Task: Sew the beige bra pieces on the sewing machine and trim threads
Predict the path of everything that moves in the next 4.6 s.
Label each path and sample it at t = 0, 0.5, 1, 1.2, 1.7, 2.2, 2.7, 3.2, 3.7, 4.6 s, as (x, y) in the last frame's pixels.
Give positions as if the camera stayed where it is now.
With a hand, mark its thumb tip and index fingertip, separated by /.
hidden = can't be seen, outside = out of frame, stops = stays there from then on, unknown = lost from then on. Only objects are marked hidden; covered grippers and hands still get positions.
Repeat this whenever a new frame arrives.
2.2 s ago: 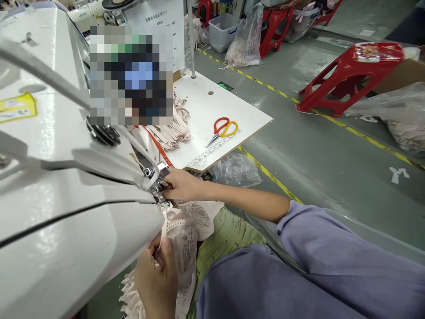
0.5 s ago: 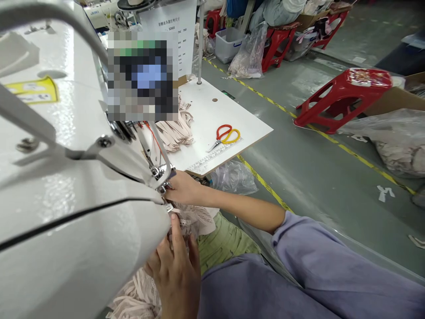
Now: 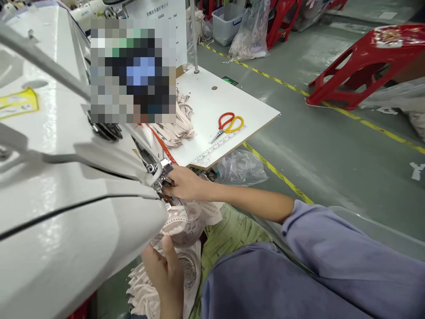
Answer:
beige lace bra: (189, 222) (189, 233) (189, 233) (192, 236) (246, 240) (210, 230) (200, 259) (208, 265) (200, 284) (201, 287)
left hand: (165, 236)/(150, 223) (163, 231)/(163, 235) (165, 231)/(162, 235) (167, 227)/(163, 229) (219, 241)/(225, 245) (166, 253)/(165, 255) (183, 250)/(183, 239) (190, 257)/(195, 263) (183, 266)/(186, 262) (186, 255)/(186, 261)
right hand: (163, 187)/(157, 185) (164, 187)/(160, 184) (167, 187)/(162, 187) (165, 188)/(162, 187) (198, 186)/(200, 186) (272, 133)/(276, 141) (200, 246)/(197, 236) (195, 256)/(193, 250) (202, 276)/(198, 274) (194, 269)/(192, 272)

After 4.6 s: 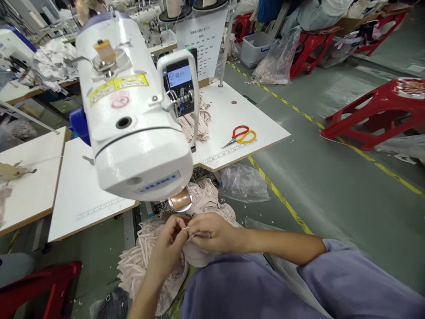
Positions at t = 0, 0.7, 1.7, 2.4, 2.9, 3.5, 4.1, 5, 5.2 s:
beige lace bra: (196, 253) (195, 243) (199, 236) (198, 221) (194, 223) (196, 213) (200, 208) stops
left hand: (188, 228)/(186, 233) (181, 224)/(186, 222) (188, 222)/(191, 216) (172, 215)/(178, 205) (172, 213)/(176, 201) (175, 212)/(181, 198) (180, 209)/(179, 196) (176, 209)/(177, 194) (177, 210)/(178, 195)
right hand: (193, 238)/(190, 242) (192, 226)/(187, 226) (198, 221)/(192, 223) (185, 198)/(188, 203) (186, 201)/(179, 195) (192, 200)/(184, 185) (188, 186)/(181, 186) (189, 186)/(176, 179) (190, 185)/(178, 178)

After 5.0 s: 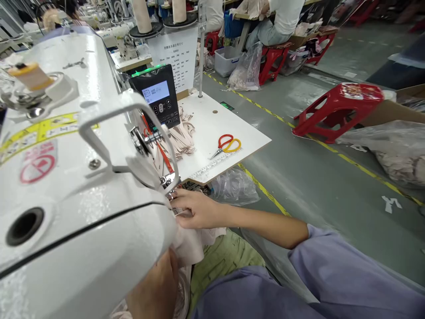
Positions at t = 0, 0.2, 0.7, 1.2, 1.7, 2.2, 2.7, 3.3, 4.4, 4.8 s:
beige lace bra: (193, 241) (194, 240) (183, 246) outside (177, 294) (176, 300) (180, 296) (205, 252) (183, 285) (183, 283)
red and yellow scissors: (226, 145) (226, 145) (226, 145) (226, 145) (226, 145) (226, 145) (226, 145) (223, 146) (198, 265) (207, 269)
left hand: (167, 248)/(167, 226) (168, 248)/(168, 228) (160, 251)/(157, 243) (140, 303)/(151, 291) (158, 276)/(162, 273) (157, 282)/(163, 268) (162, 277)/(167, 268) (172, 258)/(173, 261) (171, 268)/(178, 268) (161, 265)/(167, 272)
right hand: (179, 217)/(163, 211) (180, 216)/(166, 208) (186, 227)/(184, 217) outside/(147, 301) (163, 280)/(165, 279) (164, 281)/(156, 267) (167, 275)/(164, 265) (226, 153)/(215, 148) (206, 275)/(194, 256) (219, 285)/(202, 259)

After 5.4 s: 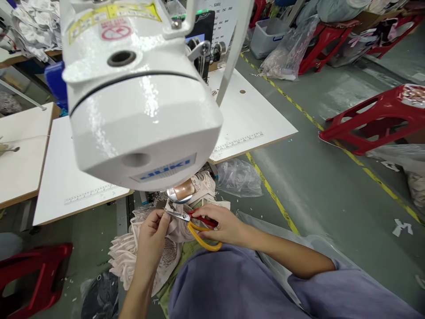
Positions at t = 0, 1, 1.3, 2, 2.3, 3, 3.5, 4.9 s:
beige lace bra: (181, 230) (197, 220) (211, 226) (200, 195) (200, 195) (201, 195) (200, 192) (200, 204)
red and yellow scissors: (197, 225) (233, 130) stops
left hand: (168, 212)/(170, 221) (171, 214)/(170, 218) (199, 213)/(198, 228) (180, 200)/(180, 191) (178, 202)/(178, 204) (180, 197)/(176, 189) (175, 198)/(173, 190) (170, 202)/(172, 197)
right hand: (199, 236)/(191, 216) (215, 194)/(207, 186) (211, 207)/(196, 211) (181, 164)/(181, 162) (180, 164)/(181, 162) (181, 163)/(181, 161) (179, 163)/(179, 162) (192, 168)/(190, 174)

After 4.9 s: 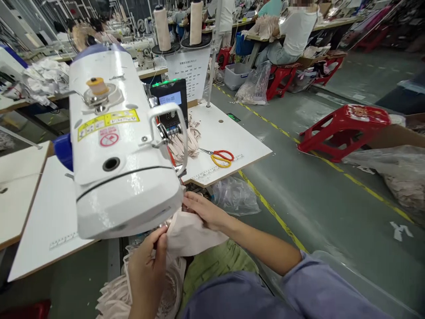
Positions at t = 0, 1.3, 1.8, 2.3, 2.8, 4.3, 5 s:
beige lace bra: (191, 235) (224, 285) (221, 266) (217, 264) (203, 266) (197, 254) (196, 249)
right hand: (181, 199)/(181, 203) (223, 252)/(214, 241) (210, 240)/(203, 238) unknown

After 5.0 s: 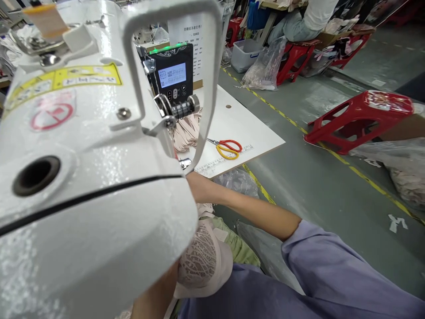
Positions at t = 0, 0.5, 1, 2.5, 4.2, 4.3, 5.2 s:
beige lace bra: (201, 257) (202, 256) (204, 250) (201, 227) (192, 231) (193, 233) (190, 235)
left hand: (177, 230)/(175, 218) (179, 228)/(176, 217) (177, 231)/(176, 220) (189, 238)/(174, 221) (156, 232)/(160, 214) unknown

